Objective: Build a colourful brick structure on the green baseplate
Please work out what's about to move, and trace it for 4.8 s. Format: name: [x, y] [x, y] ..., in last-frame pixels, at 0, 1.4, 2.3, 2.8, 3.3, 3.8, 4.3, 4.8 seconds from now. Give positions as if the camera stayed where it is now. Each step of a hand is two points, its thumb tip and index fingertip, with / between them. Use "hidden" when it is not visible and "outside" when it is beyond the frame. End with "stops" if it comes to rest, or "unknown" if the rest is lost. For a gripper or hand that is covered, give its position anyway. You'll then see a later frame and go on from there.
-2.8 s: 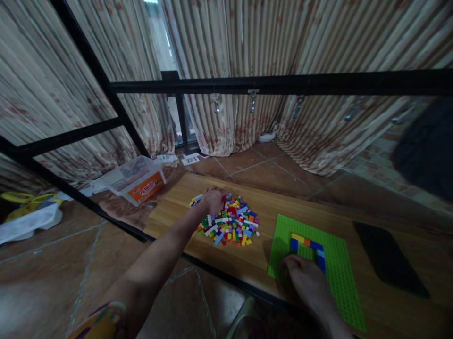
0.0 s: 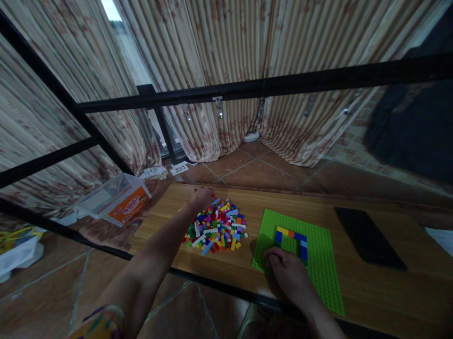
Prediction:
small red brick: hidden [280, 243] [283, 248] [286, 248] [286, 248] [294, 244] hidden hidden
small blue brick: hidden [304, 233] [297, 244] [300, 242] [300, 245] [323, 236] [327, 237] [321, 237]
left hand: [213, 198]/[214, 196] [279, 245]/[279, 237] [285, 253]/[285, 240] [288, 252]/[285, 241] [288, 253]/[286, 242] [293, 248]/[298, 240] [303, 246]/[307, 250] [303, 247]/[308, 254]
right hand: [273, 256]/[263, 259] [307, 236]/[304, 225] [305, 251]/[295, 243] [309, 249]/[300, 241] [309, 251]/[300, 241] [325, 241]/[323, 234] [328, 240]/[326, 235] [324, 240]/[320, 235]

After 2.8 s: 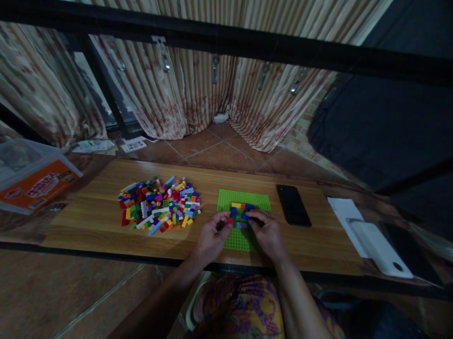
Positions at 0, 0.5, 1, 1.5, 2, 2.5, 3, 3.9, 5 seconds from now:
small red brick: [231, 221] [231, 221] [238, 217] hidden hidden hidden [246, 222] hidden hidden
small blue brick: [244, 216] [244, 218] [262, 208] [265, 209] [261, 210] [259, 211] [262, 211] [259, 213] [256, 215]
left hand: [233, 225]/[232, 216] [233, 225]/[233, 216] [237, 221]/[242, 214] [246, 218]/[249, 221] [246, 219]/[250, 224] [245, 221]/[247, 225] [239, 215]/[244, 212] [261, 253]/[252, 224] [261, 253]/[252, 226]
right hand: [251, 220]/[245, 214] [250, 222]/[245, 215] [262, 212]/[262, 207] [265, 211]/[265, 208] [262, 212]/[261, 208] [260, 213]/[259, 209] [264, 212]/[262, 208] [260, 216]/[260, 211] [259, 219]/[258, 213]

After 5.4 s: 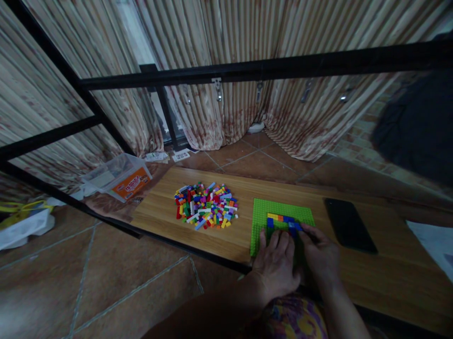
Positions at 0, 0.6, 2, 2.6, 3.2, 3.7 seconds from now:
left hand: [305, 267]/[295, 237] [305, 266]/[294, 236] [304, 267]/[293, 237] [300, 266]/[295, 247] [299, 264]/[295, 251] [298, 268]/[292, 269]

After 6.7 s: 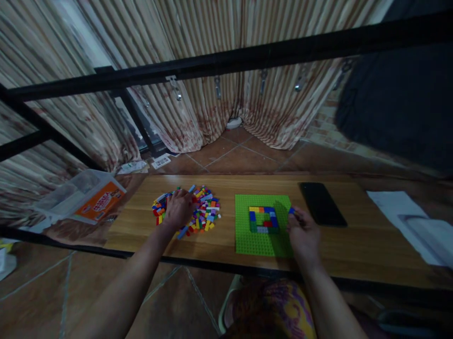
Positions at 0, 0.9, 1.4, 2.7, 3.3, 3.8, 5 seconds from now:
left hand: [195, 203]/[195, 200] [244, 227]/[246, 229] [245, 230]/[248, 231] stops

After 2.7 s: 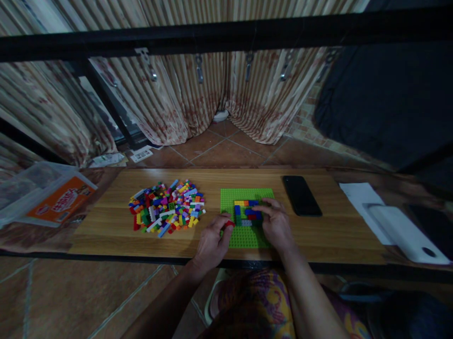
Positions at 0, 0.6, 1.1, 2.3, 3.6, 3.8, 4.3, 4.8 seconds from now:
small red brick: [229, 224] [229, 224] [228, 224] [230, 222] [258, 198] [251, 204] stops
left hand: [230, 226]/[234, 228] [230, 226]/[234, 227] [231, 227]/[234, 225] [231, 225]/[235, 225] [240, 204]/[242, 203] [239, 210]/[243, 202] [242, 214]/[247, 204] [242, 214]/[246, 206]
right hand: [266, 213]/[253, 209] [249, 206]/[264, 196] [248, 207]/[263, 197] [255, 206]/[258, 196] [259, 202]/[256, 198] [254, 205]/[250, 203] stops

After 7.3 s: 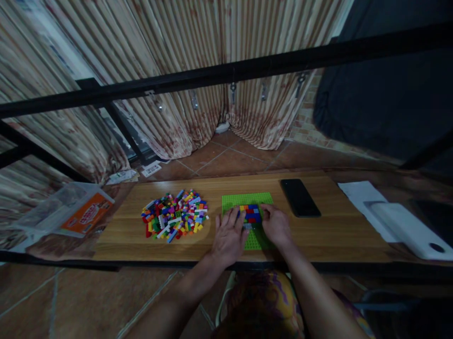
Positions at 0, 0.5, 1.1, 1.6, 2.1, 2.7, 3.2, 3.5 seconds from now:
small lavender brick: hidden hidden hidden hidden [222, 217] [232, 216] [239, 216] [244, 216]
left hand: [246, 230]/[245, 213] [253, 231]/[251, 214] [241, 226]/[239, 210] [203, 215]/[197, 214] [221, 220]/[223, 217] [246, 219]/[247, 217] stops

